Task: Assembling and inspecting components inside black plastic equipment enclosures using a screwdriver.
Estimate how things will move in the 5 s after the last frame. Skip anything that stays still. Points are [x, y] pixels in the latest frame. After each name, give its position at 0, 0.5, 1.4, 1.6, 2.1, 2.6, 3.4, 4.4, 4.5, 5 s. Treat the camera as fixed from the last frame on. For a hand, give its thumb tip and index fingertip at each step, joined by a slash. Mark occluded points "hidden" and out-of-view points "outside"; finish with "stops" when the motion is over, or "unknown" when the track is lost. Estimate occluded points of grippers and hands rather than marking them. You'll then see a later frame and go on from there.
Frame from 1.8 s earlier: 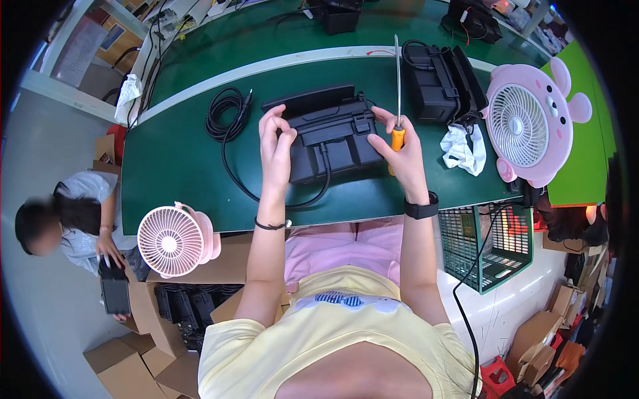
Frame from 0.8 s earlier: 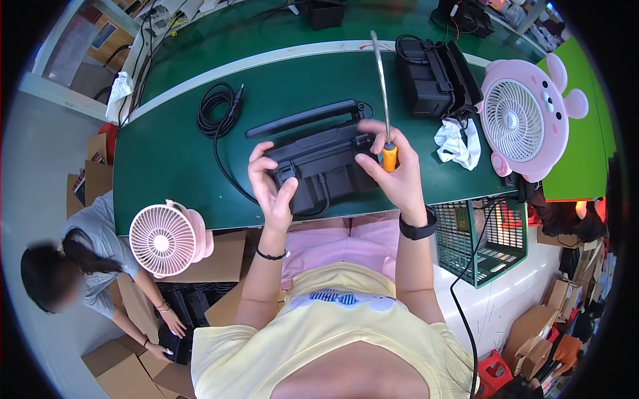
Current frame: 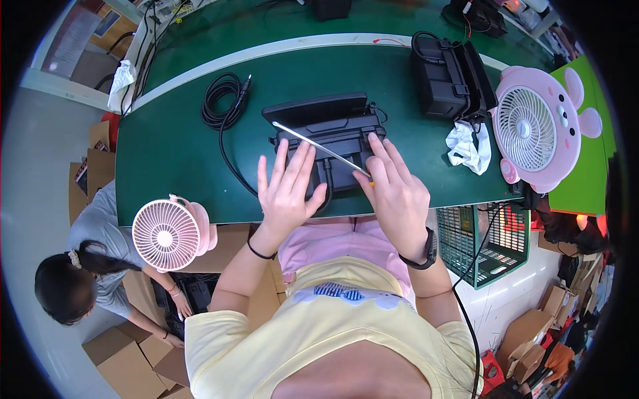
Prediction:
orange-handled screwdriver: [349, 165] [382, 141] [350, 157] [349, 159] [340, 160] [347, 206] [402, 135] [412, 167] stops
black plastic enclosure with panel: [326, 142] [312, 106] [308, 96] [307, 97] [306, 97] [302, 129] [306, 167] [181, 121] stops
black plastic enclosure with panel: [329, 8] [329, 8] [329, 8] [329, 8] [329, 8] [329, 8] [329, 8] [329, 8] [329, 8] outside
left hand: [319, 179]/[309, 147] [320, 139]/[296, 106] [307, 130]/[281, 99] [305, 131]/[279, 100] [310, 133]/[279, 104] [305, 169]/[279, 154] [331, 215]/[328, 174] [276, 43]/[268, 20] [283, 34]/[275, 10] [284, 26]/[276, 21]
right hand: [360, 173]/[374, 168] [378, 167]/[396, 163] [358, 176]/[358, 153] [353, 186]/[352, 162] [350, 186]/[349, 160] [353, 235]/[349, 211] [364, 137]/[384, 141] [391, 178]/[395, 177] [394, 179]/[398, 179] [395, 175]/[397, 173]

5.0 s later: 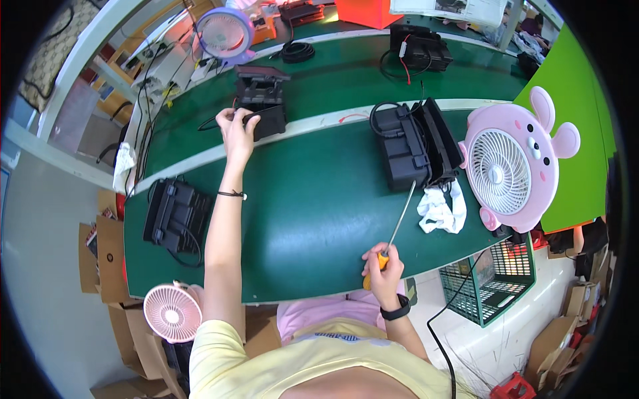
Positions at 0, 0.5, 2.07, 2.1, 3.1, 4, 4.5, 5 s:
orange-handled screwdriver: [391, 240] [391, 226] [383, 222] [384, 222] [384, 174] [394, 203] stops
black plastic enclosure with panel: [262, 102] [305, 233] [304, 229] [305, 229] [307, 216] [312, 208] [312, 214] [309, 214]
coiled black cable: hidden hidden [225, 253] [226, 256] [231, 283] stops
left hand: [257, 118]/[250, 113] [305, 238]/[321, 215] [236, 270]/[227, 264] [235, 273]/[225, 269] [287, 231]/[285, 198] [282, 219]/[279, 210] [301, 238]/[300, 233] [335, 229]/[334, 216]
right hand: [372, 251]/[373, 250] [373, 239]/[377, 220] [352, 238]/[370, 227] [353, 236]/[372, 225] [360, 201]/[374, 190] [364, 217]/[379, 216] [365, 223]/[380, 223] [363, 223]/[378, 223]

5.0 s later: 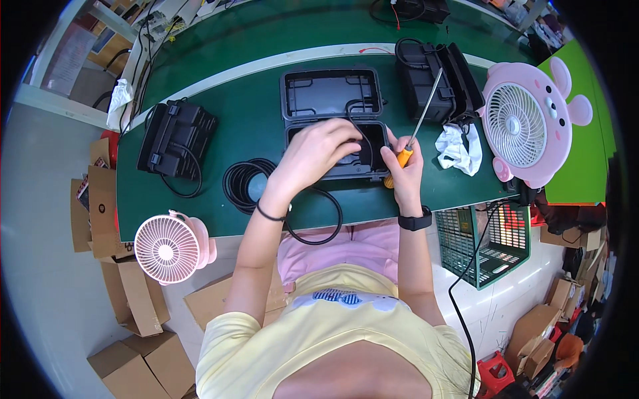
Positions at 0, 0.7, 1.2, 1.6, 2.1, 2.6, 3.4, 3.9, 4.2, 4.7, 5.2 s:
orange-handled screwdriver: [414, 136] [414, 136] [413, 136] [413, 135] [414, 134] [407, 86] [442, 135] [431, 136] [420, 133] [410, 139] [390, 141]
left hand: [357, 147]/[356, 134] [326, 181]/[319, 154] [360, 172]/[344, 144] [334, 154]/[336, 144] [339, 157]/[359, 133] [359, 191]/[356, 150] [345, 185]/[359, 157] [319, 181]/[313, 142] [321, 177]/[309, 155] [322, 163]/[291, 142] [304, 151]/[277, 138]

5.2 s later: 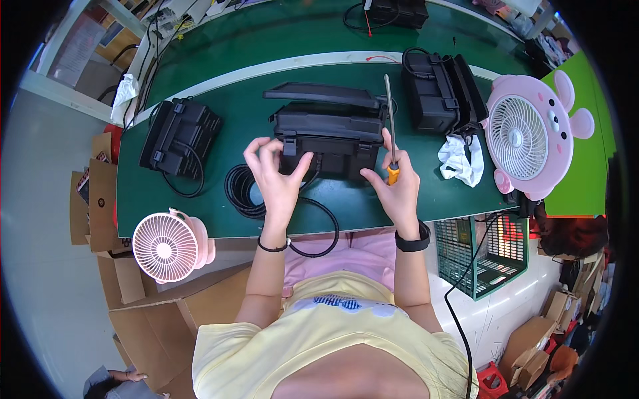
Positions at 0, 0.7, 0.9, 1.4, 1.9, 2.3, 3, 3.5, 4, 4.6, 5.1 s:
orange-handled screwdriver: [393, 150] [393, 141] [406, 132] [371, 121] [399, 104] [379, 102] [390, 97] [354, 142] [352, 143] [344, 154] [339, 169]
black plastic enclosure with panel: [327, 133] [325, 126] [324, 126] [323, 124] [323, 119] [320, 115] [315, 96] [312, 98] stops
left hand: [308, 156]/[281, 142] [310, 146]/[292, 141] [310, 145]/[292, 140] [309, 142]/[290, 136] [308, 138]/[288, 131] [289, 111]/[268, 85] [288, 94]/[276, 89] [283, 95]/[270, 94] [281, 100]/[270, 95] stops
right hand: [364, 171]/[392, 168] [362, 157]/[384, 155] [361, 155]/[388, 148] [356, 141]/[375, 133] [359, 118]/[381, 122] [356, 116]/[376, 113] [375, 106]/[386, 97] [366, 168]/[362, 145] [366, 172]/[360, 147] [353, 184]/[346, 154] [347, 194]/[338, 169]

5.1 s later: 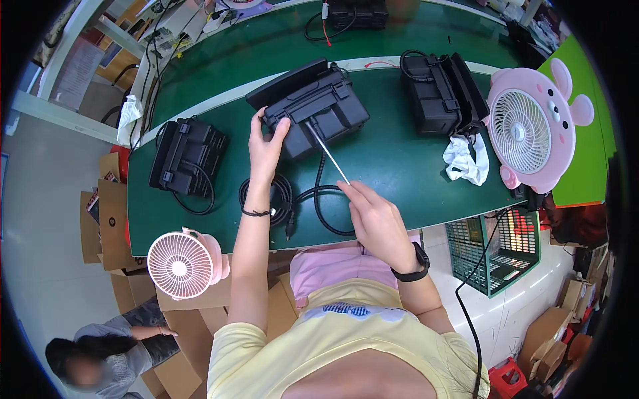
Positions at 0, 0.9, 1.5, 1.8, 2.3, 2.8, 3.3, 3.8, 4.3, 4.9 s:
orange-handled screwdriver: [346, 181] [338, 179] [406, 176] [406, 172] [405, 128] [396, 123] [394, 140] stops
black plastic enclosure with panel: [312, 109] [309, 108] [310, 112] [316, 115] [323, 150] [306, 142] [219, 120] [191, 132] stops
black plastic enclosure with panel: [356, 14] [356, 14] [356, 14] [356, 14] [356, 14] [356, 14] [356, 14] [356, 14] [356, 14] [332, 41]
left hand: [286, 119]/[269, 107] [285, 118]/[268, 106] [292, 117]/[279, 96] [329, 113]/[326, 77] [326, 175]/[338, 155] [324, 165]/[336, 149] [231, 116]/[220, 100] [290, 77]/[283, 59] [324, 55]/[310, 37] [337, 90]/[332, 92]
right hand: [356, 204]/[345, 180] [344, 201]/[336, 190] [399, 194]/[397, 190] [400, 185]/[412, 165] [378, 139]/[390, 142] [369, 130]/[384, 133] [378, 151]/[380, 152] [378, 157]/[381, 159] [374, 160]/[377, 159] [375, 153]/[376, 154]

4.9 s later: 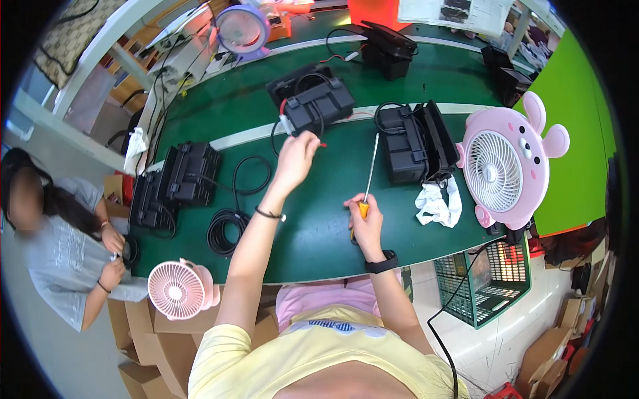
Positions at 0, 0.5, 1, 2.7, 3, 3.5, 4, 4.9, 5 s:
orange-handled screwdriver: [367, 192] [381, 198] [396, 221] [407, 213] [404, 211] [400, 208] stops
black plastic enclosure with panel: [312, 100] [315, 172] [311, 231] [330, 198] [328, 198] [325, 199] [325, 199] [323, 194] [323, 192]
left hand: [318, 143]/[314, 144] [322, 248]/[318, 241] [292, 278]/[283, 269] [287, 242]/[304, 233] [305, 254]/[322, 251] [305, 255]/[288, 239] [267, 218]/[272, 208] [373, 198]/[382, 181] [344, 207]/[359, 191]
right hand: [351, 200]/[353, 201] [366, 206]/[366, 196] [382, 227]/[380, 221] [383, 229]/[393, 222] [381, 222]/[391, 219] [380, 219]/[387, 217] stops

